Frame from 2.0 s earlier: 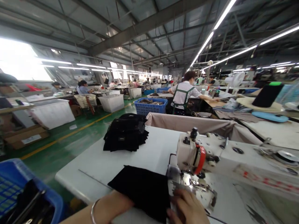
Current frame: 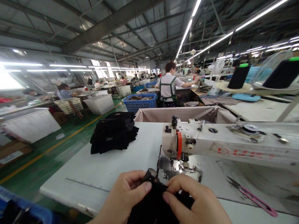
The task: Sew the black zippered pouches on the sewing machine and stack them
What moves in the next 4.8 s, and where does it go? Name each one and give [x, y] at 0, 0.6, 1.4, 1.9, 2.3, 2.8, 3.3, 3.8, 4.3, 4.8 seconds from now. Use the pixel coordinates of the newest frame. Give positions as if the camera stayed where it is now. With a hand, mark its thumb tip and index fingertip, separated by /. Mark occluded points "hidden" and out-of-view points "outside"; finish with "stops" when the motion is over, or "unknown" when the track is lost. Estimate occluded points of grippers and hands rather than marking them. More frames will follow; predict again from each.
black zippered pouch: [155, 203] [155, 201] [149, 166] [151, 170] [150, 169] [151, 169] stops
left hand: [153, 184]/[156, 180] [153, 184]/[155, 180] [170, 155]/[171, 154] [167, 171]/[173, 169] [167, 173]/[174, 168] [167, 172]/[173, 170] [170, 199]/[174, 177] [164, 179]/[172, 179] [164, 186]/[171, 186] [167, 182]/[174, 182]
right hand: [170, 194]/[169, 199] [172, 199]/[169, 195] [172, 181]/[169, 182] [175, 192]/[167, 185] [175, 189]/[167, 185] [175, 189]/[168, 185] [202, 186]/[187, 177] [182, 197]/[175, 192] [183, 195]/[176, 192] [180, 198]/[172, 197]

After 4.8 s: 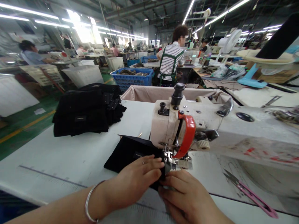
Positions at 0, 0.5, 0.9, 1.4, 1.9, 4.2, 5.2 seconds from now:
black zippered pouch: [136, 157] [137, 153] [139, 145] [139, 145] [139, 138] [136, 181] [138, 185]
left hand: [153, 176]/[162, 176] [159, 179]/[166, 173] [159, 168]/[165, 166] [160, 171]/[163, 170] [160, 161]/[163, 162] outside/[145, 223] outside
right hand: [167, 196]/[157, 195] [166, 191]/[157, 190] [170, 187]/[158, 180] [175, 184]/[163, 174] [172, 178]/[163, 164] outside unknown

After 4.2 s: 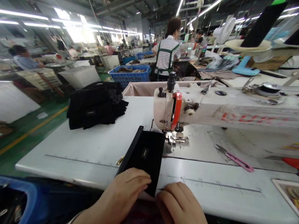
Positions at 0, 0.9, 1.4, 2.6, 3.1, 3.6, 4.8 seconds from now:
black zippered pouch: [144, 157] [147, 157] [147, 160] [149, 154] [150, 146] [150, 136] [149, 121]
left hand: [144, 183]/[154, 182] [148, 190]/[161, 190] [156, 197]/[161, 198] [165, 168]/[169, 153] [160, 179]/[165, 176] [160, 164]/[165, 165] [160, 135]/[162, 139]

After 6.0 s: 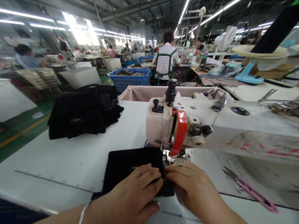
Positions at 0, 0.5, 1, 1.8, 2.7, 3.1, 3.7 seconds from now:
black zippered pouch: [135, 172] [136, 164] [138, 150] [139, 145] [137, 140] [138, 139] [134, 141]
left hand: [159, 209]/[166, 185] [156, 197]/[164, 179] [156, 178]/[165, 162] [157, 167]/[161, 166] [160, 157]/[161, 159] [159, 156]/[161, 159] [157, 158]/[162, 159]
right hand: [174, 177]/[166, 180] [175, 178]/[160, 172] [175, 175]/[162, 157] [174, 167]/[173, 173] [170, 162]/[164, 159] [170, 162]/[164, 160] [168, 164]/[163, 160]

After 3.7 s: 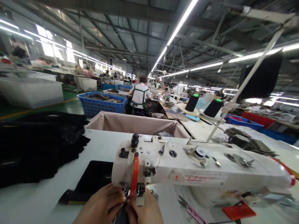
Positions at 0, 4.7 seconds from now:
black zippered pouch: [96, 184] [43, 131]
left hand: [121, 201]/[127, 203] outside

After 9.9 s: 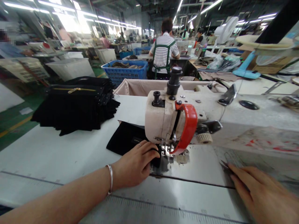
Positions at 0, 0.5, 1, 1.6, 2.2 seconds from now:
left hand: [149, 164]/[160, 159] [157, 155]/[159, 155] [156, 155]/[160, 157] [157, 155]/[160, 157] [156, 158]/[158, 161]

